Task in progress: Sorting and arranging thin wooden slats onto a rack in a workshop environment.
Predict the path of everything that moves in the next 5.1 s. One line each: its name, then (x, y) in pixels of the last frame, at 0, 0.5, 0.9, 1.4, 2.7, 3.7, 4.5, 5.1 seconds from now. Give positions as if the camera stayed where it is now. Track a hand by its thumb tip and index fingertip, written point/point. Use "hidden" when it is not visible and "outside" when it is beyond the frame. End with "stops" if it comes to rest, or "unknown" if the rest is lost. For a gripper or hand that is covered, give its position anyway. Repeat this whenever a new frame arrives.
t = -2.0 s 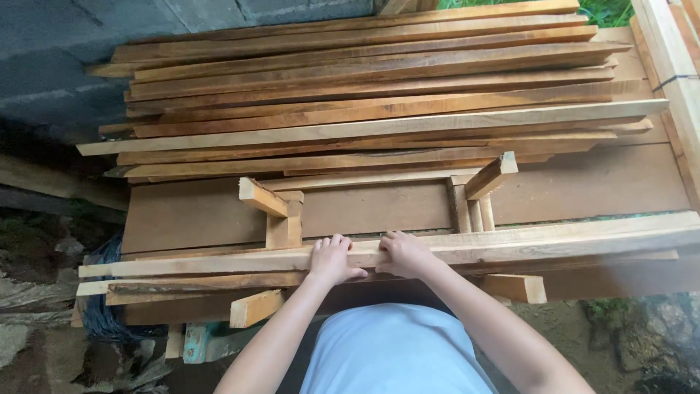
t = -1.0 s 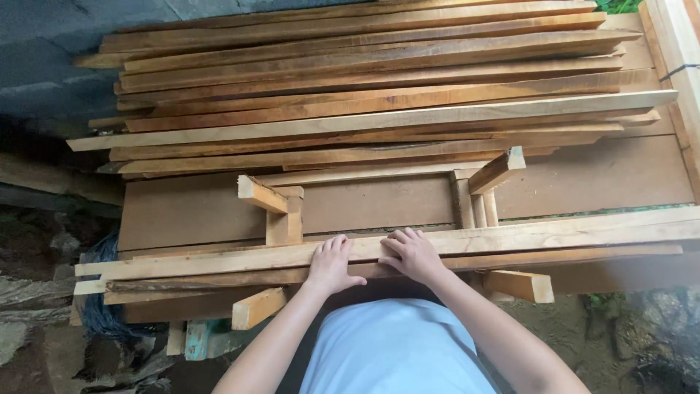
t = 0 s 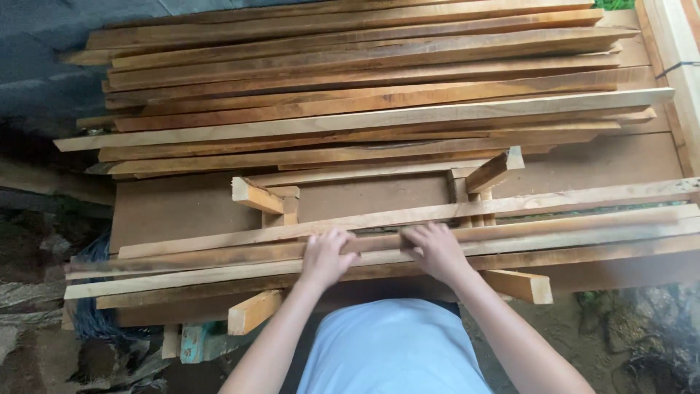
dark brown tapered slat: (377, 243) (382, 213) (383, 212) (376, 241) (377, 208) stops
pale pinkish slat: (407, 216) (407, 216) (402, 221) (387, 253) (394, 261) (388, 262) (392, 266) (392, 266)
left hand: (355, 256)/(353, 240) (352, 225)/(347, 214) (356, 228)/(347, 221) (349, 257)/(341, 248) (352, 279)/(350, 260) (361, 276)/(359, 256) (362, 255)/(355, 254) (348, 221)/(342, 207)
right hand: (405, 252)/(405, 235) (397, 221)/(406, 209) (394, 225)/(407, 214) (399, 252)/(407, 240) (414, 272)/(416, 252) (398, 272)/(403, 253) (398, 244)/(404, 235) (397, 211)/(401, 196)

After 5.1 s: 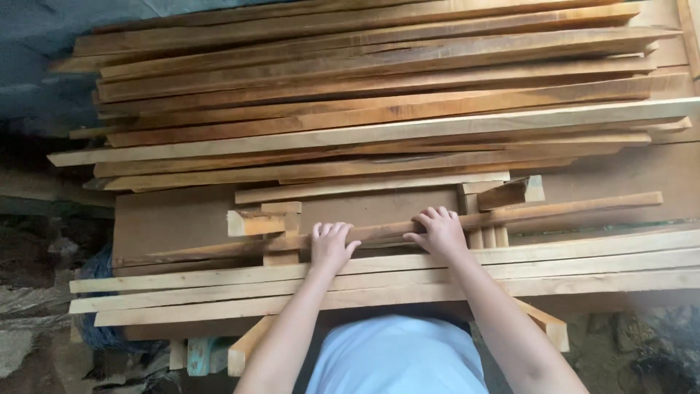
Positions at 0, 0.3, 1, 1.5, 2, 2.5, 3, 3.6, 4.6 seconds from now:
long pale yellowish slat: (381, 131) (381, 131) (375, 159) (381, 187) (390, 257) (393, 274) stops
left hand: (356, 243)/(350, 226) (356, 187)/(345, 171) (332, 171)/(331, 153) (346, 207)/(346, 179) (364, 275)/(365, 251) (368, 289)/(365, 269) (370, 292)/(361, 271) (371, 295)/(362, 274) (372, 302)/(360, 279)
right hand: (409, 237)/(414, 220) (391, 180)/(400, 162) (413, 167)/(414, 149) (412, 201)/(418, 174) (422, 271)/(426, 250) (417, 286)/(420, 266) (413, 286)/(417, 268) (415, 290)/(418, 275) (412, 295)/(419, 276)

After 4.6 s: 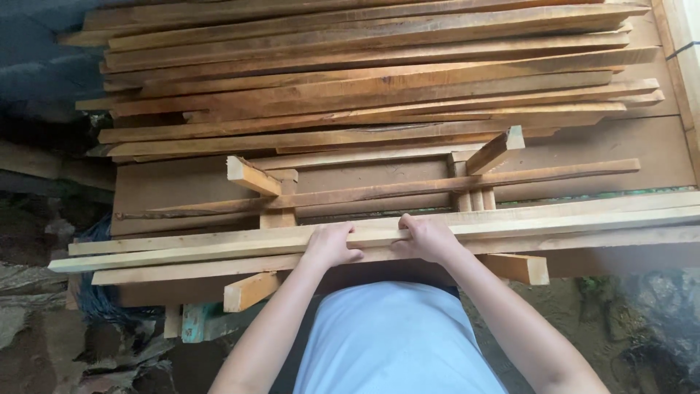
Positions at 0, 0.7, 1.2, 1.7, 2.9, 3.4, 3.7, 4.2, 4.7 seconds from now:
left hand: (362, 256)/(350, 237) (364, 246)/(352, 226) (355, 214)/(347, 216) (352, 223)/(346, 231) (362, 240)/(350, 233) (361, 242)/(350, 233) (360, 242)/(349, 232) (357, 246)/(349, 233) (357, 256)/(349, 238)
right hand: (399, 247)/(406, 230) (390, 246)/(395, 226) (373, 208)/(389, 211) (369, 231)/(383, 224) (377, 248)/(380, 228) (378, 247)/(381, 229) (378, 245)/(382, 228) (383, 244)/(385, 230) (375, 254)/(375, 236)

